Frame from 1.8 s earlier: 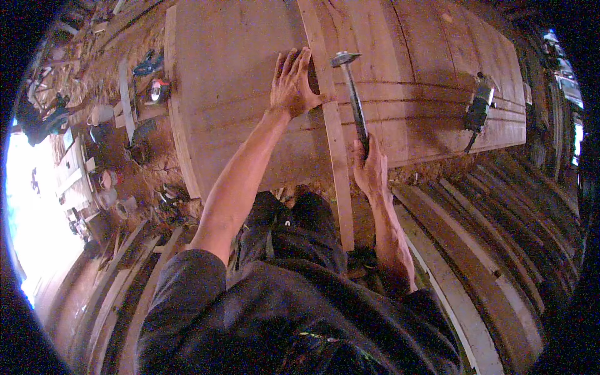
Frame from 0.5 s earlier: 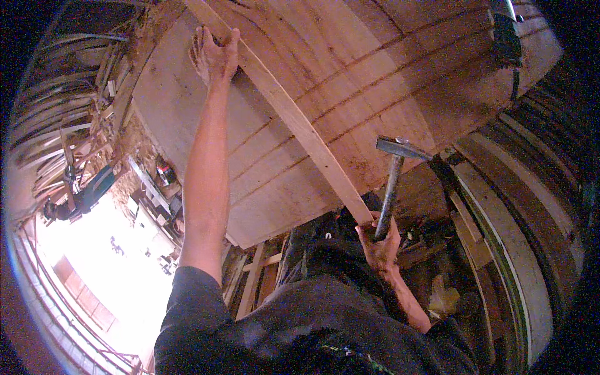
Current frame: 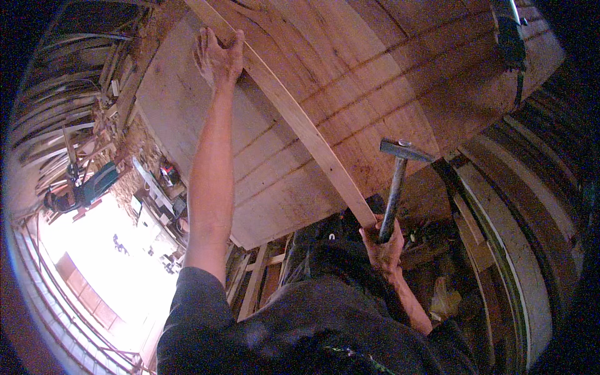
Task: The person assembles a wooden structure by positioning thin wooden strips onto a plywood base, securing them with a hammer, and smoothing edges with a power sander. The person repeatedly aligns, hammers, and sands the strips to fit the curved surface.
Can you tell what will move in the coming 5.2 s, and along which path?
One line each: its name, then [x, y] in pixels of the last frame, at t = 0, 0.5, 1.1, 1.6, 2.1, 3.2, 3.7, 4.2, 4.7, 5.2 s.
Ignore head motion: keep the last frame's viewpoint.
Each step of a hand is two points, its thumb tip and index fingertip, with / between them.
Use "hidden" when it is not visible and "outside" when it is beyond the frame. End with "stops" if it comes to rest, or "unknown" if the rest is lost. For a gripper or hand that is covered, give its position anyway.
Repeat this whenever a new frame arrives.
hammer with dark handle: [397, 186] [397, 180] [401, 180] [359, 122] [353, 91] [404, 106] [408, 112] [417, 106] [412, 115] [402, 119]
long thin wooden strip: [289, 110] [286, 103] [270, 94] [242, 75] stops
left hand: [243, 31]/[205, 27] [247, 29]/[215, 19] [251, 32]/[217, 22] [246, 27]/[217, 20] [247, 28]/[217, 19] [240, 43]/[204, 36] [197, 185]/[194, 183] [201, 177]/[198, 177] [198, 180]/[195, 180] [184, 131]/[182, 129]
right hand: [366, 228]/[377, 218] [364, 230]/[381, 221] [382, 222]/[396, 213] [370, 169]/[380, 145] [358, 162]/[369, 133] [397, 160]/[406, 149] [405, 156]/[406, 147] [411, 150]/[416, 138] [405, 156]/[408, 153] [395, 163]/[400, 152]

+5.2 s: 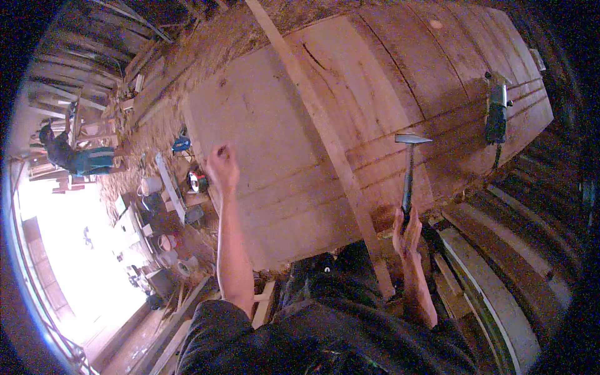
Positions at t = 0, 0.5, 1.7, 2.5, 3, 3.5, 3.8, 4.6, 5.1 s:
hammer with dark handle: [409, 178] [285, 94] [277, 74] [365, 120] [343, 100] [327, 85] [323, 79] [313, 71] [329, 81]
left hand: [228, 147]/[225, 145] [291, 88]/[287, 77] [292, 92]/[289, 81] [281, 59]/[278, 59] [286, 59]/[284, 57] [289, 58]/[286, 58] [290, 59]/[287, 57] [290, 59]/[278, 47] [288, 58]/[276, 51]
right hand: [400, 210]/[403, 203] [299, 128]/[302, 103] [280, 94]/[288, 79] [361, 157]/[369, 136] [345, 137]/[349, 124] [331, 118]/[336, 104] [333, 108]/[339, 91] [327, 101]/[332, 90] [334, 110]/[342, 108]

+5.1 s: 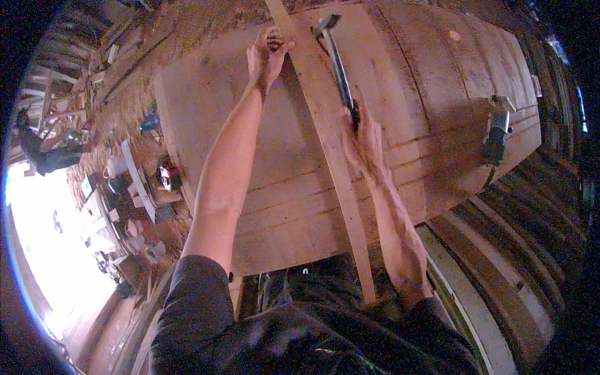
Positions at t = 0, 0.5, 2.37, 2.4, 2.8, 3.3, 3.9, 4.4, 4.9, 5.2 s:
hammer with dark handle: [340, 77] [336, 84] [337, 51] [321, 55] [321, 61] [329, 59] [324, 61] [260, 134] [225, 175] [228, 177]
left hand: [292, 40]/[279, 30] [317, 87]/[297, 63] [318, 89]/[296, 66] [315, 91]/[293, 68] [318, 86]/[298, 63] [323, 86]/[301, 63] [324, 87]/[302, 62] [275, 187]/[270, 172] [246, 241]/[225, 229] [199, 251]/[177, 237]
right hand: [342, 112]/[348, 108] [348, 129]/[351, 109] [338, 95]/[345, 81] [335, 96]/[342, 83] [338, 92]/[347, 83] [342, 91]/[350, 84] [338, 94]/[346, 81] [274, 178]/[278, 149] [252, 236]/[256, 212] [271, 252]/[272, 234]

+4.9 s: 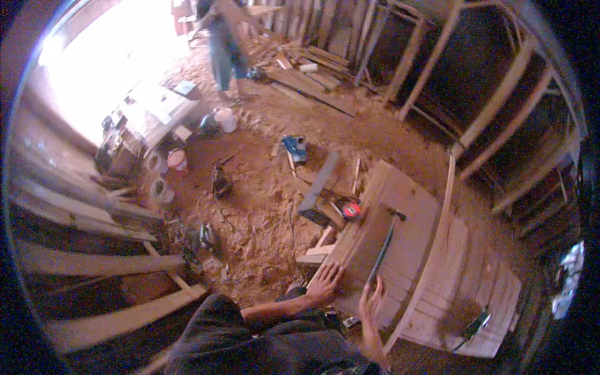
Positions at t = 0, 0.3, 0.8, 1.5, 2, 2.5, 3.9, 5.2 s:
teal and silver corded trim router: [475, 326] [475, 326] [475, 326] [475, 326] [478, 323] [476, 326] [395, 346] [409, 354]
left hand: [336, 285]/[342, 267] [332, 262]/[328, 240] [369, 165]/[361, 135] [360, 336]/[375, 316] [353, 339]/[369, 319] [357, 334]/[372, 315] outside/[374, 372] outside
right hand: [366, 285]/[379, 276] [355, 303]/[370, 293] [382, 313]/[389, 304] [463, 348]/[467, 350] [472, 298]/[477, 297] [474, 314]/[479, 312] outside [408, 365]/[416, 361]

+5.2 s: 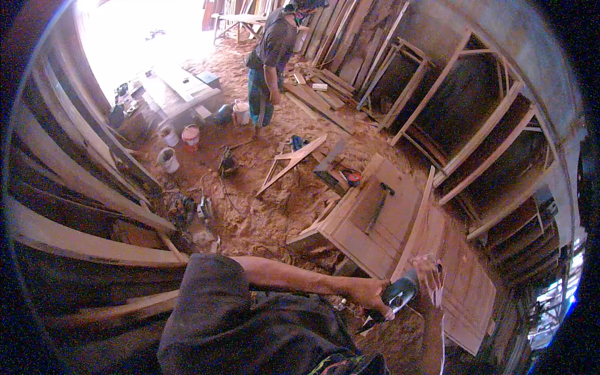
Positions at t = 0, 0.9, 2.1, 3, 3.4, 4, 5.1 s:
teal and silver corded trim router: [408, 286] [454, 261] [450, 300] [481, 370] [492, 359] [463, 295] [436, 250]
left hand: [389, 320]/[390, 309] [429, 239]/[437, 219] [423, 284]/[439, 280] [379, 370]/[387, 365] [338, 354]/[340, 354] [408, 216]/[409, 228] [411, 231]/[414, 224]
right hand: [413, 277]/[420, 264] [458, 263]/[481, 246] [439, 308]/[462, 294] [468, 364]/[484, 361] [474, 346]/[487, 346] [444, 287]/[455, 287] [420, 249]/[428, 253]

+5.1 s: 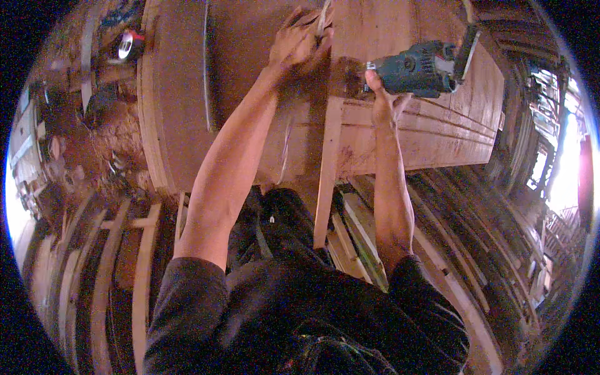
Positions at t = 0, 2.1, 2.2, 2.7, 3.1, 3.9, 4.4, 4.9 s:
teal and silver corded trim router: [412, 72] [395, 89] [395, 90] [389, 78] [395, 67] [398, 45] [403, 28] [406, 0]
left hand: [333, 35]/[334, 14] [320, 35]/[328, 19] [318, 35]/[326, 20] [320, 35]/[326, 19] [321, 36]/[327, 19] [323, 35]/[327, 17] [318, 35]/[324, 14] [319, 39]/[324, 11]
right hand: [373, 68]/[394, 66] [359, 82]/[372, 71] [357, 82]/[371, 71] [350, 77]/[364, 67] [353, 66]/[364, 61] [360, 46]/[380, 37] [362, 28]/[385, 18] outside

